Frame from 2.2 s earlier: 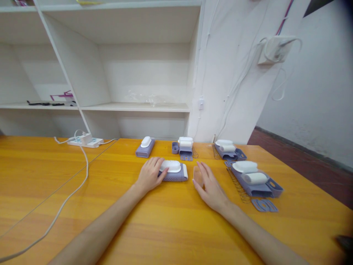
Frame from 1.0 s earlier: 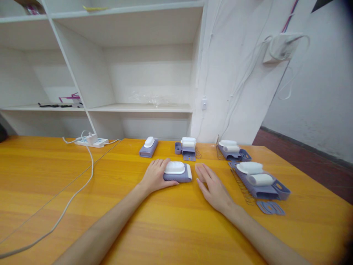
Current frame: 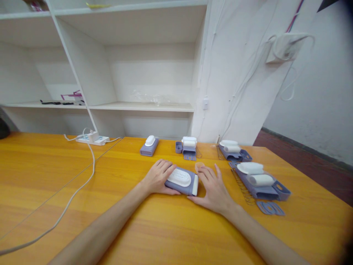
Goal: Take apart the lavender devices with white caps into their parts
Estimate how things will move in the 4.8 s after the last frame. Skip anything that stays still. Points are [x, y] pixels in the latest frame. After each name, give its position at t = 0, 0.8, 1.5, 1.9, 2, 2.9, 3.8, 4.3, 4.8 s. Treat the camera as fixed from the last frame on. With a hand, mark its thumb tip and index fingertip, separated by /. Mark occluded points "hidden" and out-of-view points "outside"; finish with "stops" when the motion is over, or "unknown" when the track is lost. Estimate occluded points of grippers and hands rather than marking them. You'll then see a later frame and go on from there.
white roller: [195, 185] [197, 190] [195, 184] [196, 185] [197, 185] [203, 174] [210, 163] [206, 165] [203, 169]
left hand: [178, 194]/[178, 167] [178, 198]/[179, 169] [179, 195]/[178, 166] [179, 196]/[177, 164] [179, 196]/[177, 164] [180, 188]/[174, 160] stops
right hand: [191, 196]/[195, 174] [192, 202]/[193, 178] [189, 194]/[194, 177] [190, 196]/[196, 180] [190, 196]/[197, 181] [202, 177]/[204, 166] [209, 169]/[214, 156] [207, 170]/[210, 165] [207, 171]/[206, 167]

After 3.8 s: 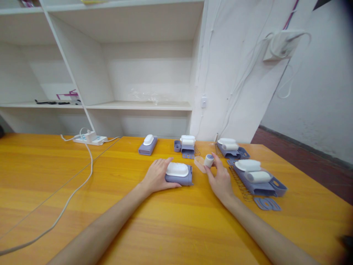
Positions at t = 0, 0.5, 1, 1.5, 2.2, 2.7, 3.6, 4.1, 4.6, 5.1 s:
lavender device body: [178, 176] [178, 176] [178, 176] [178, 174] [178, 174] [178, 174] [179, 174] [184, 179] [188, 182] [189, 183]
white oval cap: [177, 169] [177, 169] [177, 169] [177, 168] [177, 168] [177, 167] [178, 166] [183, 169] [187, 170] [188, 171]
white roller: [208, 160] [204, 163] [202, 167] [201, 167] [203, 167] [207, 167] [205, 163] [207, 165] stops
clear plastic roller cover: [200, 163] [200, 163] [200, 163] [201, 169] [203, 169] [207, 168] hidden hidden [207, 167] [207, 167]
left hand: [179, 187]/[174, 159] [179, 186]/[174, 159] [179, 186]/[174, 159] [179, 185]/[174, 159] [180, 185]/[173, 159] [178, 181]/[174, 159] [178, 191]/[176, 165] [193, 199]/[183, 170] [194, 200]/[191, 168] [192, 203]/[185, 161]
right hand: [207, 167]/[212, 154] [206, 168]/[208, 163] [205, 169]/[204, 165] [204, 172]/[204, 165] [205, 172]/[208, 167] [209, 171]/[213, 168] [201, 174]/[199, 166] [197, 177]/[193, 169] [190, 168]/[189, 158] [189, 164]/[186, 156]

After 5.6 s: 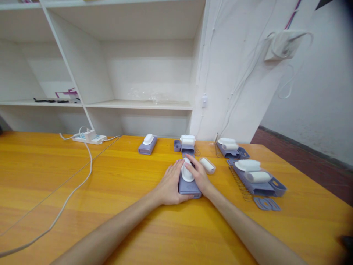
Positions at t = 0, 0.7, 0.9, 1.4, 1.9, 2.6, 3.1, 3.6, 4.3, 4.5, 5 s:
lavender device body: [188, 182] [190, 183] [188, 183] [187, 181] [188, 182] [188, 178] [188, 177] [179, 171] [178, 168] [179, 160] [182, 160]
white oval cap: [187, 170] [189, 173] [188, 173] [187, 171] [189, 172] [195, 160] [199, 164] [191, 168] [196, 167] [199, 165] [199, 165]
lavender end cap: [190, 194] [192, 195] [190, 195] [189, 193] [189, 194] [189, 193] [190, 192] [181, 186] [178, 184] [178, 182] [181, 180]
left hand: [192, 199]/[185, 161] [194, 199]/[188, 163] [193, 198]/[188, 163] [192, 197]/[185, 161] [192, 199]/[186, 161] [192, 198]/[184, 160] [190, 197]/[193, 175] [187, 187]/[183, 173] [183, 182]/[182, 169] [183, 180]/[183, 169] [178, 165]/[178, 160]
right hand: [186, 163]/[185, 154] [185, 165]/[185, 158] [187, 165]/[186, 157] [185, 171]/[185, 158] [187, 187]/[186, 158] [189, 167]/[197, 147] [196, 168]/[196, 152] [191, 178]/[188, 158] [192, 170]/[190, 164] [181, 174]/[180, 166] [183, 172]/[183, 164]

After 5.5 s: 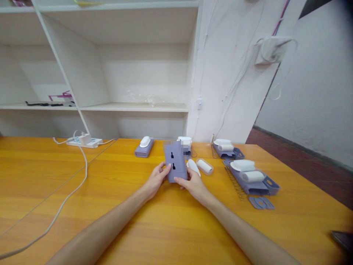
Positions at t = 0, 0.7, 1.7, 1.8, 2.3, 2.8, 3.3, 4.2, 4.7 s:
lavender device body: [175, 160] [182, 156] [183, 155] [182, 157] [180, 156] [181, 154] [179, 154] [166, 149] [167, 153]
lavender end cap: [178, 177] [185, 173] [185, 173] [185, 175] [185, 175] [186, 173] [184, 171] [177, 176] [178, 174]
left hand: [171, 165]/[174, 164] [180, 161]/[180, 161] [179, 161]/[178, 158] [181, 161]/[180, 157] [181, 159]/[181, 155] [181, 157]/[181, 153] [178, 154]/[180, 154] [168, 152]/[167, 148] [169, 155]/[167, 151]
right hand: [175, 179]/[176, 170] [184, 173]/[183, 164] [184, 172]/[182, 166] [183, 174]/[181, 167] [183, 174]/[182, 164] [184, 172]/[182, 166] [182, 170]/[183, 169] [175, 178]/[177, 172] [176, 177]/[178, 169]

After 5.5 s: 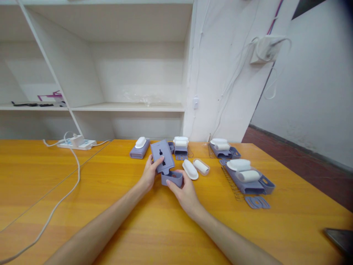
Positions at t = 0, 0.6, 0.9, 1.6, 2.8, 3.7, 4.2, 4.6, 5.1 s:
lavender device body: [162, 156] [161, 158] [156, 159] [157, 157] [161, 157] [123, 181] [118, 175] stops
white oval cap: [190, 169] [190, 169] [190, 169] [190, 169] [190, 169] [190, 169] [187, 166] [176, 170] [162, 184]
lavender end cap: [172, 179] [170, 181] [167, 182] [167, 182] [168, 182] [99, 203] [103, 196] [101, 197] [97, 199]
left hand: [164, 157]/[161, 153] [162, 159]/[159, 154] [158, 158]/[154, 153] [159, 155]/[157, 152] [162, 156]/[161, 153] [124, 170]/[123, 177] [118, 168]/[110, 173] [137, 175]/[137, 165] [160, 190]/[167, 184]
right hand: [168, 181]/[173, 173] [168, 180]/[171, 173] [167, 181]/[170, 173] [168, 180]/[170, 171] [168, 182]/[171, 170] [159, 196]/[163, 196] [184, 173]/[183, 166] [184, 181]/[174, 175] [184, 177]/[178, 170]

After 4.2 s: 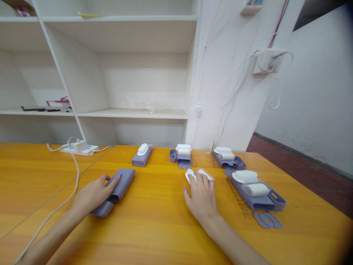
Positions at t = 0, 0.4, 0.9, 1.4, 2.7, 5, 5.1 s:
white oval cap: [191, 177] [179, 181] [165, 197] [124, 175] [120, 174] stops
white roller: [206, 174] [206, 174] [206, 174] [203, 173] [188, 182] [114, 187] [114, 187]
lavender end cap: [103, 208] [100, 210] [97, 212] [97, 212] hidden [101, 184] [101, 184]
clear plastic roller cover: [205, 179] [205, 179] [205, 179] hidden [188, 184] [114, 190] [114, 190]
left hand: [119, 177]/[111, 182] [139, 185]/[139, 175] [163, 203]/[170, 197] [122, 179]/[135, 169] unknown
right hand: [188, 185]/[187, 177] [188, 193]/[177, 186] [188, 190]/[182, 182] [194, 181]/[191, 173] [190, 187]/[190, 174] [173, 213]/[166, 194] [173, 213]/[166, 194]

